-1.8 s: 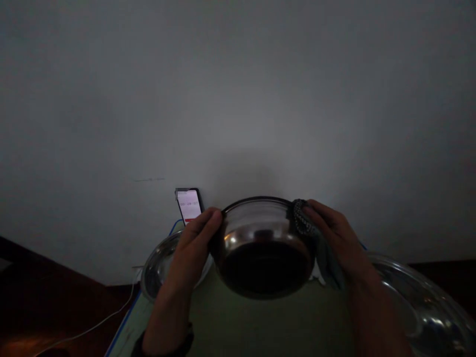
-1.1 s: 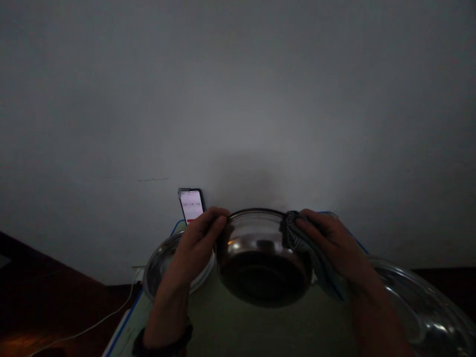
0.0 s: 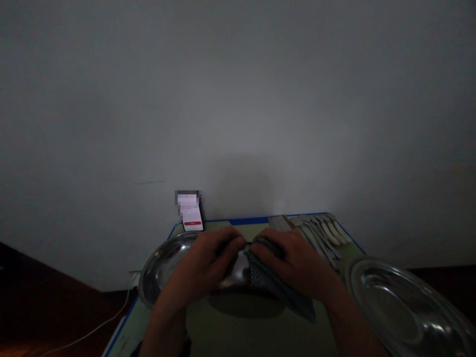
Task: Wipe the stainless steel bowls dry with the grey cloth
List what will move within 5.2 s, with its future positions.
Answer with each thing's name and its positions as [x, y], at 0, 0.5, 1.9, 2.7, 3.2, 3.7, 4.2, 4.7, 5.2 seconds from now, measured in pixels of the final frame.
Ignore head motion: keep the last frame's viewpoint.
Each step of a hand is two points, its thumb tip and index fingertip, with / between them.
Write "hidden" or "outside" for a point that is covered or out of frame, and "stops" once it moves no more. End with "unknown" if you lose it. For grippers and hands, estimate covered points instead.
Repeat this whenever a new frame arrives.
deep stainless steel bowl: [248, 279] [254, 282] [260, 269] [252, 264] [251, 262] [255, 267] [244, 226] [237, 234] [245, 235]
grey cloth: [278, 280] [284, 274] [305, 263] [305, 265] [303, 263] [299, 263] [291, 237] [251, 243] [265, 228]
left hand: [242, 239]/[239, 257] [254, 248]/[251, 261] [237, 233]/[231, 251] [227, 223]/[222, 243] [222, 222]/[218, 239] [232, 227]/[224, 246] [204, 206]/[209, 216] [220, 209]/[223, 217] [224, 209]/[227, 216]
right hand: [253, 246]/[256, 256] [261, 249]/[258, 255] [281, 227]/[277, 239] [281, 228]/[277, 239] [280, 225]/[275, 237] [278, 227]/[276, 240] [295, 203]/[286, 212] [246, 247]/[238, 213] [260, 228]/[262, 210]

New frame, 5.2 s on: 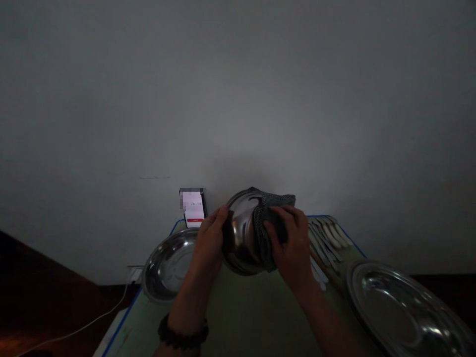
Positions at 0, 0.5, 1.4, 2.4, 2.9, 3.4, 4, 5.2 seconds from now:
deep stainless steel bowl: [251, 231] [254, 242] [270, 225] [251, 207] [264, 242] [265, 239] [247, 216] [240, 215]
grey cloth: [271, 225] [270, 217] [277, 210] [272, 212] [278, 218] [262, 222] [268, 217] [265, 218]
left hand: [231, 205]/[233, 212] [235, 206]/[238, 234] [267, 225]/[274, 237] unknown
right hand: [266, 224]/[268, 207] [273, 224]/[266, 199] [272, 224]/[277, 198] [267, 233]/[284, 207] [287, 214]/[281, 206] [248, 243]/[241, 222] [257, 239]/[266, 212] [254, 240]/[269, 213]

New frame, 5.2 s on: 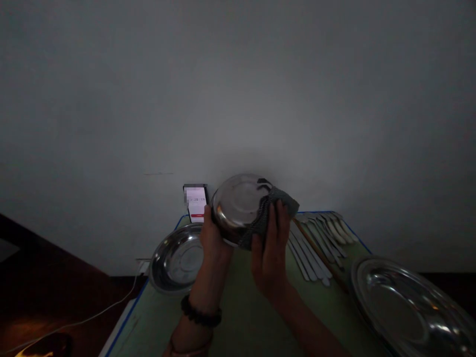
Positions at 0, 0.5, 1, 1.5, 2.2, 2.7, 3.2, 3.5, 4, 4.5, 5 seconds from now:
deep stainless steel bowl: [242, 210] [260, 202] [265, 231] [241, 209] [265, 234] [287, 241] [303, 255] [301, 254] [302, 260] [326, 269] [363, 313]
grey cloth: [268, 213] [278, 209] [279, 213] [256, 218] [270, 260] [265, 244] stops
stack of nested steel bowls: [408, 308] [408, 308] [408, 308] [408, 308] [408, 308] [408, 308] [409, 311] [412, 319] [429, 332] [339, 260] [373, 301]
left hand: [210, 207]/[219, 202] [227, 206]/[242, 199] [243, 204]/[251, 226] [207, 199]/[218, 204] [243, 222]/[246, 224] [268, 230]/[267, 222] [287, 235]/[284, 228] [288, 235]/[283, 228] [289, 229]/[288, 224] [289, 225]/[298, 225] [322, 250]/[344, 268]
right hand: [256, 235]/[272, 208] [255, 231]/[277, 206] [278, 218]/[280, 196] [255, 241]/[240, 226] [293, 230]/[292, 214] [356, 245]/[353, 231] [396, 281]/[404, 271] [405, 284]/[409, 271] [411, 283]/[402, 267] [355, 232]/[350, 222] [365, 257]/[365, 260]

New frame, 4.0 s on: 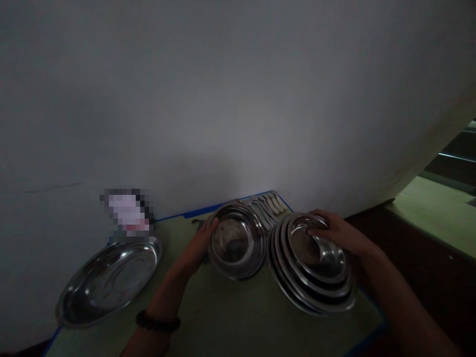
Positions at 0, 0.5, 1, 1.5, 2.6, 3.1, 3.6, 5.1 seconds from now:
deep stainless steel bowl: [236, 240] [253, 240] [280, 264] [319, 267] hidden hidden hidden hidden
stack of nested steel bowls: [312, 259] [258, 229] [283, 252] [322, 256] [291, 249] stops
stainless steel bowl: [111, 281] [111, 281] [111, 281] [111, 281] [111, 281] [115, 268] [110, 276] [85, 279]
left hand: [219, 216]/[225, 212] [217, 213]/[231, 211] [246, 226]/[267, 235] [288, 240]/[284, 227] [156, 277]/[146, 278] [123, 280]/[124, 283] [129, 288]/[128, 280] [67, 282]/[89, 268]
right hand: [307, 230]/[304, 221] [271, 204]/[270, 198] [282, 222]/[286, 224] [313, 226]/[322, 229] [195, 259]/[195, 244] [180, 267]/[180, 254] [182, 269]/[183, 254] [147, 288]/[142, 295]

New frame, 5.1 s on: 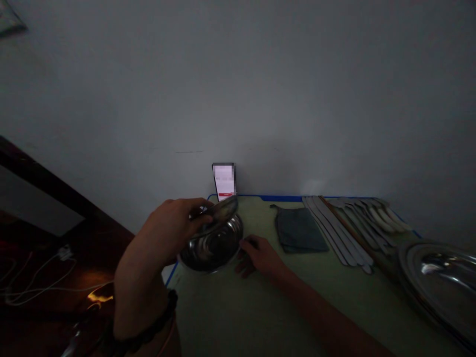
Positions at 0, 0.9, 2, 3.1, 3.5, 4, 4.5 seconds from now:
stainless steel bowl: [208, 218] [291, 193] [279, 219] [278, 220] [278, 221] [278, 216] [283, 204]
left hand: [211, 216]/[216, 211] [262, 194]/[260, 177] [260, 231]/[254, 218] [222, 175]/[217, 174] [220, 176]/[217, 174] [222, 181]/[214, 177] [260, 205]/[267, 203]
right hand: [240, 243]/[237, 248] [318, 202]/[307, 197] [324, 224]/[305, 201] [293, 214]/[293, 211] [294, 214]/[293, 211] [296, 212]/[294, 208] [322, 190]/[303, 195]

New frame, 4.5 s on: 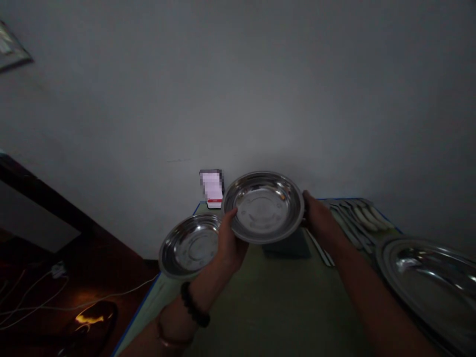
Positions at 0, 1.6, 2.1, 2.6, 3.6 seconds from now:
grey cloth: [286, 245] [271, 227] [255, 237] [282, 232] [290, 231]
stainless steel bowl: [264, 206] [279, 237] [278, 237] [272, 234] hidden
left hand: [238, 208]/[246, 205] [250, 225]/[261, 221] [243, 218]/[260, 226] [248, 222]/[256, 217] unknown
right hand: [298, 191]/[283, 197] [273, 221]/[275, 220] [248, 235]/[243, 233] [284, 231]/[281, 229] [284, 226]/[282, 225]

